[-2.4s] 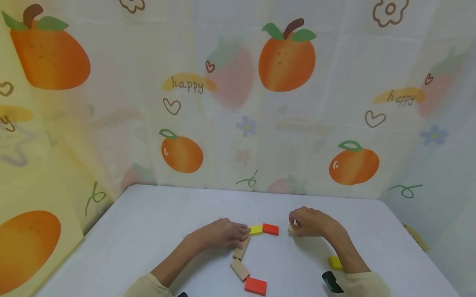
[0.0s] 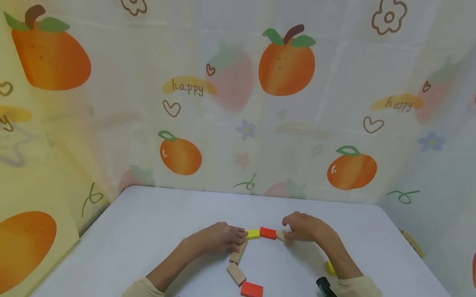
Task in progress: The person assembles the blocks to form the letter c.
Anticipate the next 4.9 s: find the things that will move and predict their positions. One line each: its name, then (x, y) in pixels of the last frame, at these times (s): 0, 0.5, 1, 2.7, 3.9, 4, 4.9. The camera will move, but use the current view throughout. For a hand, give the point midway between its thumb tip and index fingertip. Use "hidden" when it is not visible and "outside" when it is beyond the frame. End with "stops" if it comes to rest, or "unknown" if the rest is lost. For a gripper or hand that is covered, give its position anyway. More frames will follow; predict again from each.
plain wooden block: hidden (349, 278) (349, 278) (350, 276) (280, 293) (277, 295) (274, 293)
right hand: (281, 234) (302, 239) (335, 269) (337, 274) (274, 294) (271, 296) (267, 296)

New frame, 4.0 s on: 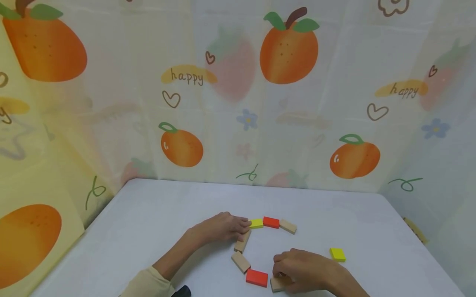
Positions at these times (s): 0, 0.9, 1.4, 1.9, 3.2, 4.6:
right hand: (275, 284) (271, 284) (271, 283) (271, 283) (324, 251) (321, 257)

